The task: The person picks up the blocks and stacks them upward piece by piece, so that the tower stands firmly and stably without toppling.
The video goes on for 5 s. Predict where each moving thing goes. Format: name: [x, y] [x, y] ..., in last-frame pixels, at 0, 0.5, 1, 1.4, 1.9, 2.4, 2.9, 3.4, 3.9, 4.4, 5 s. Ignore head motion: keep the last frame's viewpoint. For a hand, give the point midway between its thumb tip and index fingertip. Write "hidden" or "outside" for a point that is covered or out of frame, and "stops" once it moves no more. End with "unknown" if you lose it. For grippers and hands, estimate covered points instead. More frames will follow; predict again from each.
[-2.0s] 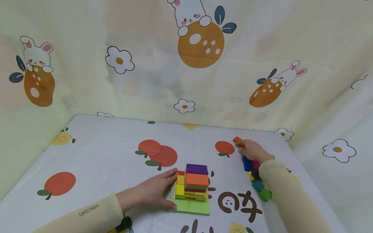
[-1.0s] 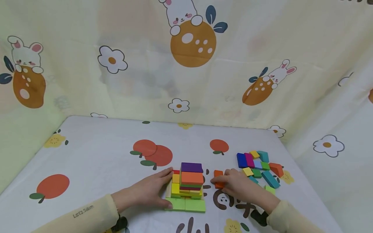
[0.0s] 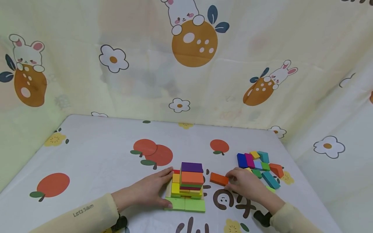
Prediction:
orange rectangular block: [219, 179] [217, 161] [194, 161] [192, 164] stops
dark blue rectangular block: [242, 161] [242, 161] [242, 161] [242, 161] [242, 161] [242, 161] [242, 161] [242, 161] [242, 161] [239, 160] [221, 177]
right hand: [229, 182] [227, 165] [208, 163] [206, 165] [205, 166] unknown

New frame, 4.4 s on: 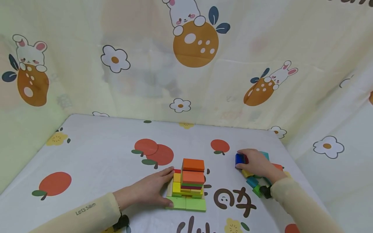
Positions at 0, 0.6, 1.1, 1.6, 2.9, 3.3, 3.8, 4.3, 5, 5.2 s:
dark blue rectangular block: [240, 159] [222, 177] [222, 177] [225, 168] [194, 173] stops
right hand: [240, 159] [231, 176] [232, 179] [235, 169] [208, 174] [209, 174] [206, 168] [204, 168] [217, 158] [233, 153]

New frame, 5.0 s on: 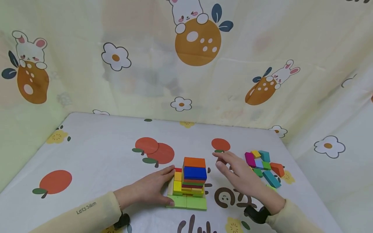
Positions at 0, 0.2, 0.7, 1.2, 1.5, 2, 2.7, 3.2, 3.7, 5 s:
pale yellow square block: [249, 171] [249, 171] [249, 171] [249, 171] [249, 171] [249, 171] [235, 177] [233, 179] hidden hidden
right hand: [219, 158] [235, 153] [260, 144] [261, 139] [258, 141] [247, 160] [237, 178] [238, 180] [214, 165] [206, 169]

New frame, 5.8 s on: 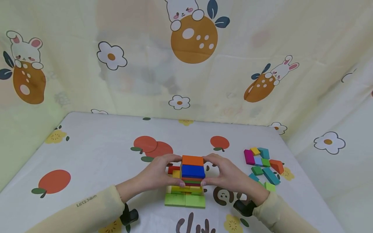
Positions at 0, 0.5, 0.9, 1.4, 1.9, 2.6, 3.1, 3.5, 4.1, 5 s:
pale yellow square block: hidden hidden hidden hidden hidden [231, 177] [217, 158] [192, 155] [189, 158] [188, 158]

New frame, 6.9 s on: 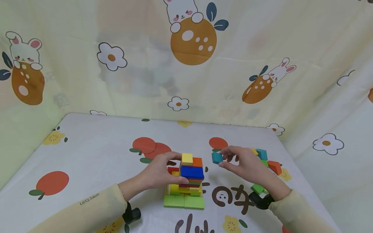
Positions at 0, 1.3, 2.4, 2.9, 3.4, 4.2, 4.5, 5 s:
teal square block: [217, 158] [198, 160] stops
bright green square block: [258, 189] hidden [258, 189] [234, 192] [233, 192] [190, 169] stops
right hand: [224, 160] [208, 160] [257, 189] [238, 191] [239, 191] [201, 171] [199, 170] [204, 166]

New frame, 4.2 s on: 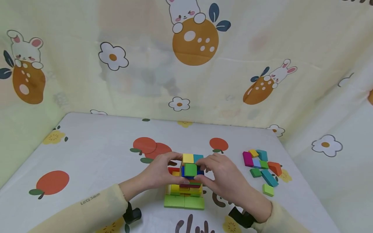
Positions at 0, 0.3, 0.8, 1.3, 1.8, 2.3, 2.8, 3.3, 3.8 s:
dark green square block: [256, 173] [256, 173] [256, 173] [256, 173] [249, 177] [235, 188] [235, 188] [214, 169] [201, 170]
right hand: [202, 172] [200, 170] [205, 166] [252, 157] [252, 177] [240, 187] [241, 186] [224, 170] [211, 170]

